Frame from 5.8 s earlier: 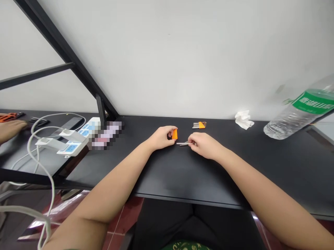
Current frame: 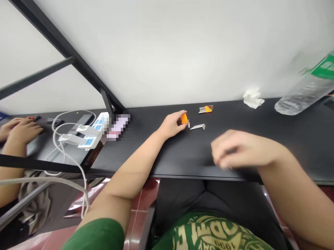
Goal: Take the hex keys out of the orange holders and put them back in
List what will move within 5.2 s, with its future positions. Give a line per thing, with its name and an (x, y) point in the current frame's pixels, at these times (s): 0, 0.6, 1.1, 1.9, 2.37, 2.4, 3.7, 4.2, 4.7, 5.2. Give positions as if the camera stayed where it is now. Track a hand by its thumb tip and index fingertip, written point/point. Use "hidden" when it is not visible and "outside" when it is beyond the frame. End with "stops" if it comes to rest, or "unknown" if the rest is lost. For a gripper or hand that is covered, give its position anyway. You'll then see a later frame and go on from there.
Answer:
orange hex key holder: (184, 119) (184, 119) (185, 120) (191, 123) (186, 123) (186, 123) (189, 124) (189, 123) (194, 127) (190, 124)
large silver hex key: (189, 125) (187, 126) (189, 126) (196, 129) (191, 128) (190, 129) (193, 131) (193, 130) (199, 133) (195, 131)
left hand: (186, 124)/(188, 113) (184, 124)/(187, 114) (185, 124)/(188, 115) (191, 126)/(195, 117) (187, 127)/(190, 117) (186, 127)/(190, 117) (189, 128)/(194, 118) (189, 127)/(194, 117) (192, 130)/(197, 120) (190, 129)/(194, 118)
right hand: (210, 144)/(212, 147) (202, 126)/(202, 130) (203, 127)/(203, 126) (192, 119)/(199, 124) (200, 125)/(201, 126) (201, 125)/(201, 127) (204, 129)/(202, 127) (204, 130)/(201, 127) (194, 121)/(200, 123) (199, 122)/(199, 122)

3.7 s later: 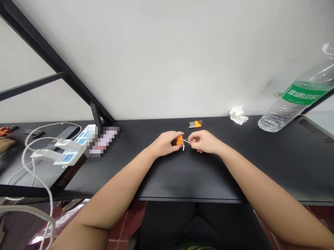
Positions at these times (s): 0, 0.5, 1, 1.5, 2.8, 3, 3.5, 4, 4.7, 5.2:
right hand: (193, 147)/(191, 145) (193, 148)/(191, 144) (183, 139)/(189, 141) (189, 139)/(189, 139) (190, 143)/(192, 143) (187, 142)/(194, 143) (185, 138)/(188, 138) (189, 136)/(192, 139) (200, 141)/(200, 144) (195, 140)/(196, 143)

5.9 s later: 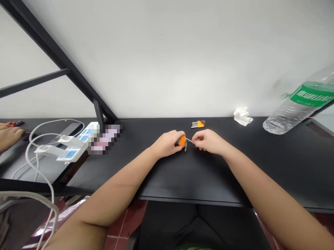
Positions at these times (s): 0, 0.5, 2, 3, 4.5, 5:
orange hex key holder: (182, 141) (186, 145) (181, 139) (182, 141) (178, 132) (179, 133)
left hand: (180, 145)/(184, 136) (184, 149)/(189, 140) (180, 145)/(184, 136) (180, 146)/(185, 136) (182, 137)/(176, 127) (183, 138)/(177, 128)
right hand: (195, 144)/(193, 145) (188, 141)/(191, 142) (193, 144)/(192, 143) (196, 144)/(195, 143) (185, 139)/(187, 138) (186, 137)/(188, 138)

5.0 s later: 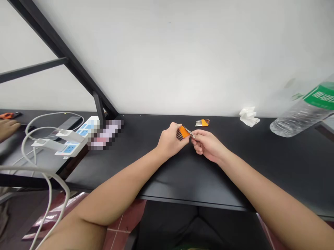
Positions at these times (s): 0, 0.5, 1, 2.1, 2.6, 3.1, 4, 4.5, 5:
orange hex key holder: (183, 132) (183, 132) (179, 129) hidden hidden (178, 133) (171, 126) stops
orange hex key holder: (205, 123) (205, 123) (205, 123) (205, 123) (205, 123) (202, 124) (187, 136) (188, 134) (185, 135)
bunch of large silver hex keys: hidden hidden hidden hidden hidden hidden (186, 138) (187, 137) (193, 133)
left hand: (187, 137)/(181, 126) (186, 136)/(180, 125) (183, 133)/(175, 122) (194, 146)/(198, 146) (191, 145)/(194, 144) (179, 137)/(178, 131) (188, 142)/(186, 136) (187, 139)/(189, 128) (185, 140)/(187, 129)
right hand: (191, 136)/(193, 137) (190, 136)/(193, 137) (191, 133)/(192, 138) (193, 138)/(195, 138) (193, 137)/(195, 137) (208, 130)/(203, 126) (193, 136)/(192, 139) (192, 138)/(192, 138) (199, 137)/(197, 135)

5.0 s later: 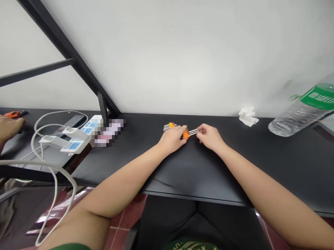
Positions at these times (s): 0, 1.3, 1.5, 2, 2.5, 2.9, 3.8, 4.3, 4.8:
bunch of large silver hex keys: (193, 132) (197, 134) (193, 138) (193, 140) (193, 141) stops
right hand: (199, 135)/(197, 134) (201, 136)/(200, 134) (202, 139)/(198, 139) (189, 135)/(189, 133) (193, 136)/(193, 136) (195, 136)/(195, 134) (195, 128)/(199, 130) (196, 137)/(196, 137) (198, 134)/(200, 133)

